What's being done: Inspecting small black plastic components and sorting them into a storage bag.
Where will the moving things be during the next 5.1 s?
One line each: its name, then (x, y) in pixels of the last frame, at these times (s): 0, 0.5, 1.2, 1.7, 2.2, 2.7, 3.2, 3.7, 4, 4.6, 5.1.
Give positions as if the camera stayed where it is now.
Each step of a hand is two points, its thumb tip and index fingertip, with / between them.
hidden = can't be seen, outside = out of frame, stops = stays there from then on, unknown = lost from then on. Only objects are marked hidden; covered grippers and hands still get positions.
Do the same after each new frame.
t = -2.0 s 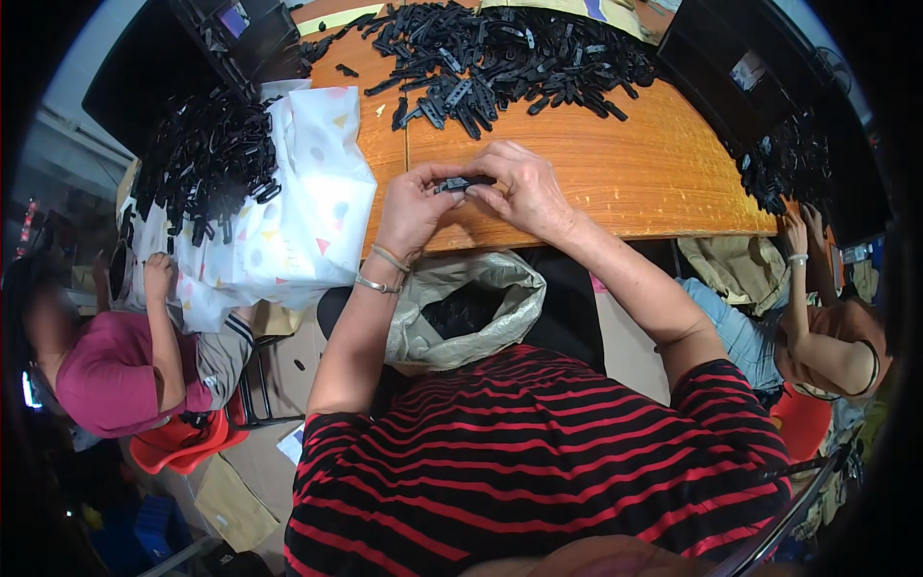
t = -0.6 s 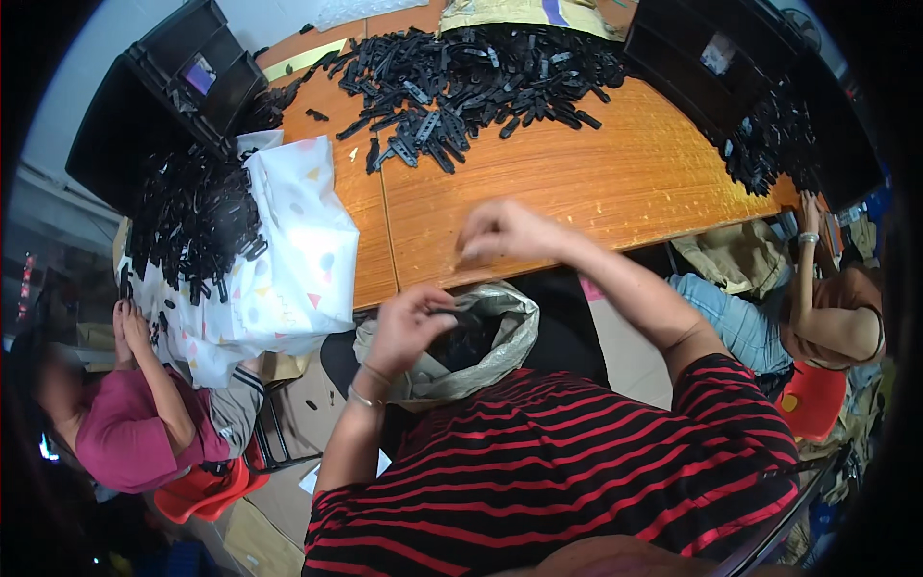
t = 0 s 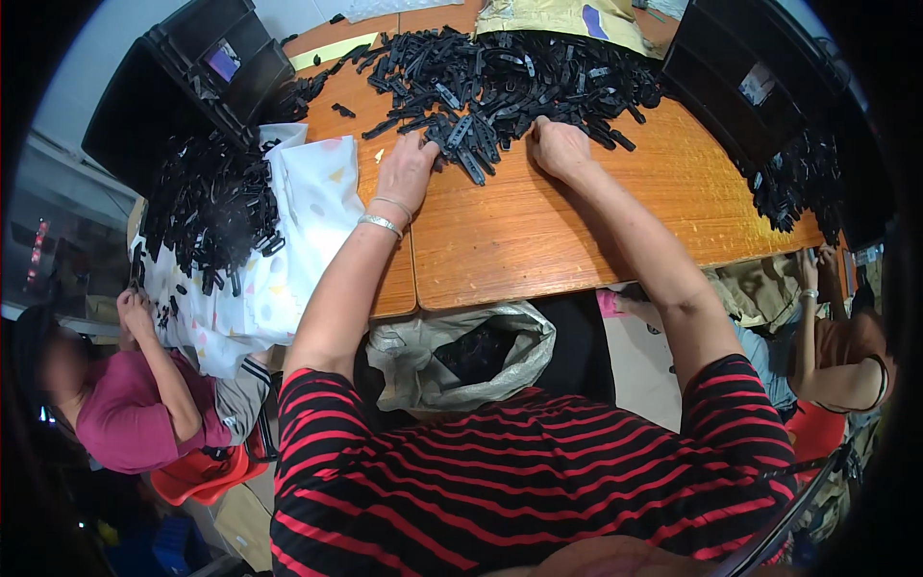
black plastic component: (425, 140) (444, 183) (443, 213) (450, 216) (448, 236) (457, 290) hidden hidden hidden hidden hidden
short black plastic component: (535, 128) (511, 200) (463, 226) (469, 229) (463, 252) (470, 304) hidden hidden hidden hidden hidden
black plastic component: hidden hidden (471, 199) (471, 199) (471, 199) (471, 199) (478, 194) (468, 194) (480, 210) (468, 230) (464, 214)
short black plastic component: hidden hidden hidden hidden hidden hidden hidden hidden (550, 176) (541, 197) (491, 215)
left hand: (427, 159)/(430, 151) (443, 190)/(434, 182) (459, 224)/(448, 197) (464, 228)/(458, 201) (467, 245)/(459, 223) (471, 302)/(473, 287) (471, 197)/(460, 192) (472, 196)/(455, 191) (480, 215)/(464, 208) (468, 235)/(453, 228) (473, 218)/(472, 198)
right hand: (541, 138)/(544, 133) (514, 211)/(523, 201) (472, 226)/(476, 209) (478, 229)/(479, 210) (467, 253)/(476, 225) (471, 315)/(482, 289) (528, 226)/(533, 217) (562, 131)/(569, 123) (563, 177)/(565, 174) (543, 207)/(554, 203) (498, 224)/(500, 207)

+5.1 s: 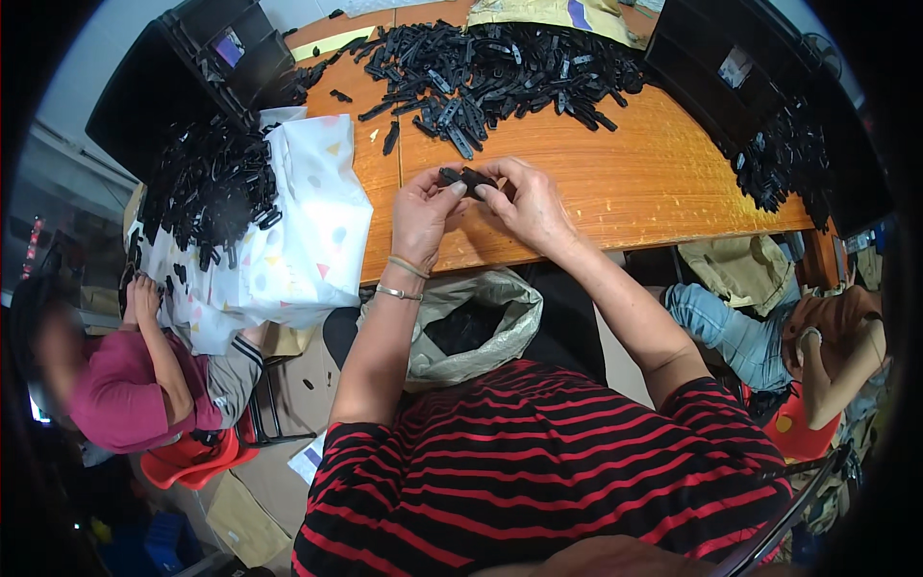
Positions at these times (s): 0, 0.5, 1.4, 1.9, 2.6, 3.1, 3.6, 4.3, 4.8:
black plastic component: hidden hidden hidden (438, 115) (441, 169) (448, 182) stops
short black plastic component: hidden hidden hidden hidden hidden (505, 117) (507, 121) (475, 178) (466, 184)
left hand: (461, 184)/(460, 167) (461, 190)/(455, 166) (445, 197)/(444, 197) (449, 145)/(453, 141) (449, 178)/(446, 158) (449, 183)/(447, 166) (451, 186)/(451, 168) (463, 190)/(461, 168) (463, 191)/(457, 166)
right hand: (484, 188)/(485, 173) (472, 195)/(474, 177) (465, 315)/(474, 289) (499, 143)/(503, 137) (515, 141)/(519, 138) (516, 153)/(507, 142) (513, 142)/(517, 133) (484, 185)/(483, 169) (477, 191)/(472, 175)

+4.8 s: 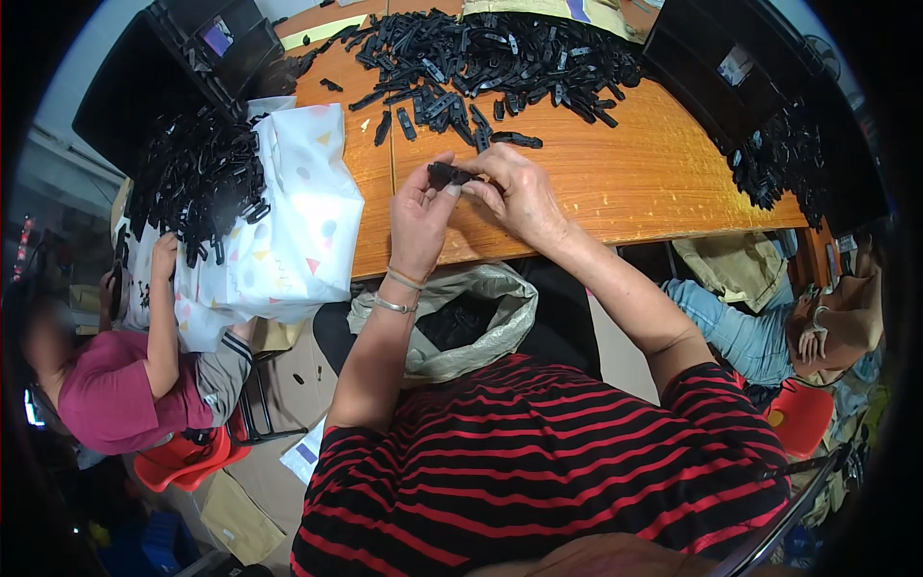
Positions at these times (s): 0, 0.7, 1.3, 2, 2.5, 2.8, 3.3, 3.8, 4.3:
short black plastic component: (461, 176) (451, 194) hidden hidden hidden hidden hidden hidden hidden
black plastic component: (482, 138) (482, 138) (482, 138) (476, 133) (467, 147) (468, 153) (471, 153) (447, 205) hidden
short black plastic component: (505, 137) (505, 137) (505, 137) (509, 114) (486, 149) (485, 153) (485, 156) (452, 210) hidden
left hand: (459, 184)/(452, 157) (456, 196)/(453, 181) (467, 237)/(461, 221) (474, 146)/(462, 135) (481, 160)/(469, 136) (483, 163)/(471, 142) (482, 163)/(473, 140) (459, 211)/(455, 203) (449, 158)/(449, 145)
right hand: (473, 184)/(468, 167) (451, 207)/(462, 186) (514, 179)/(522, 174) (509, 120)/(509, 110) (486, 166)/(490, 151) (487, 164)/(489, 152) (481, 169)/(490, 142) (460, 232)/(474, 216) (531, 149)/(536, 138)

